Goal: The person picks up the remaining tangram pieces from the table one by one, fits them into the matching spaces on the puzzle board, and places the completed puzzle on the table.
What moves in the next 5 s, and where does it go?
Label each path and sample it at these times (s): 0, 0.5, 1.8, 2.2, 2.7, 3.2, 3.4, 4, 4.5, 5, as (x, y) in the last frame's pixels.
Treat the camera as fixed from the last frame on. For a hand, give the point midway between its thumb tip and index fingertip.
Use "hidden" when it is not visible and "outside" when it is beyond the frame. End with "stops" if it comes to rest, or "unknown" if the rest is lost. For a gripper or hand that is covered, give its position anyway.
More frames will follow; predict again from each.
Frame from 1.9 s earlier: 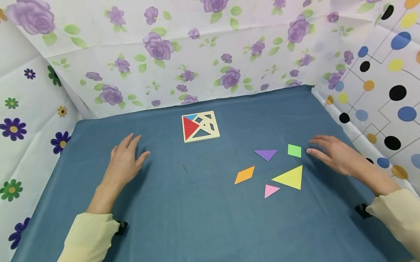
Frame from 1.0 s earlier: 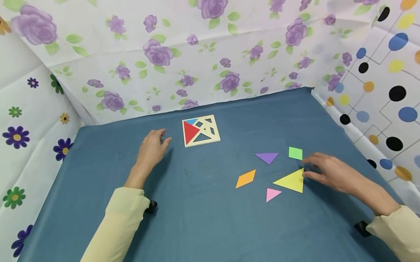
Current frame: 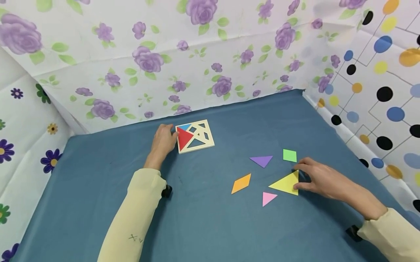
wooden tangram puzzle board: (195, 136) (196, 136) (197, 137) (198, 142) (200, 151) (202, 161) (203, 165) (204, 170) stops
left hand: (173, 128) (177, 126) (181, 128) (183, 131) (184, 140) (186, 149) (187, 153) (186, 157) stops

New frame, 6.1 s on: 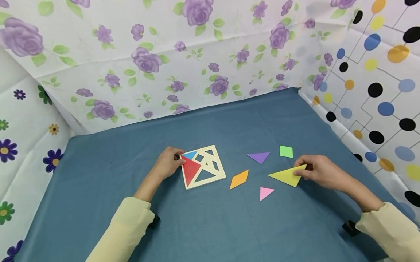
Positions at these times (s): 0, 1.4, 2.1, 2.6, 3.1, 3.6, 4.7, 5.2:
large yellow triangle piece: (290, 175) (274, 166) (260, 164) (254, 164) (250, 163) (247, 162) stops
right hand: (289, 173) (277, 165) (262, 163) (257, 166) (252, 167) (245, 163) (244, 155) (244, 152)

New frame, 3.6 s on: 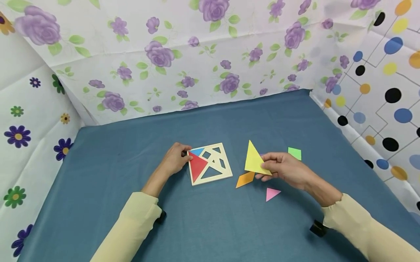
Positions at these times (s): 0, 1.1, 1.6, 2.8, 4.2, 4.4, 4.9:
large yellow triangle piece: (255, 162) (254, 159) (255, 159) (249, 153) (231, 151) (227, 153) (219, 157)
right hand: (254, 163) (253, 154) (253, 152) (250, 145) (239, 146) (236, 148) (230, 153)

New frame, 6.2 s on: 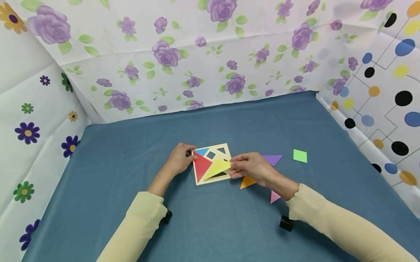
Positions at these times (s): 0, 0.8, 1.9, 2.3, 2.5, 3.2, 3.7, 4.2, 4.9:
right hand: (228, 163) (226, 167) (225, 169) stops

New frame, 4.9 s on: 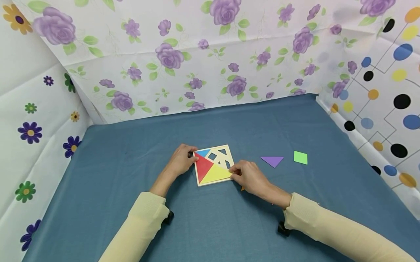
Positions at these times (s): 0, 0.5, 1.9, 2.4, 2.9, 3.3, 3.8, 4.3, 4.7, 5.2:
right hand: (227, 173) (227, 174) (227, 174) (227, 173) (227, 174) (227, 172) (233, 170) (241, 168) (247, 168) (255, 171)

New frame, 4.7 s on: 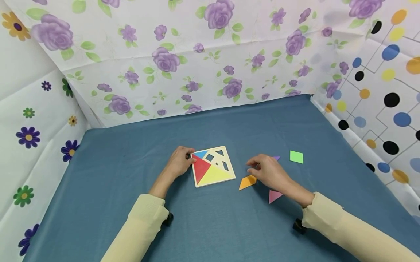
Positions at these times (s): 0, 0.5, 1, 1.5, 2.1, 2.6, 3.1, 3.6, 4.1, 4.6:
orange parallelogram piece: (249, 182) (249, 182) (249, 182) (250, 182) (249, 182) (248, 181) (249, 181) (250, 180) (247, 176) (246, 167)
right hand: (244, 168) (252, 171) (254, 172) (248, 177) (246, 178) (246, 179) (248, 180) (248, 182) (247, 178) (243, 167)

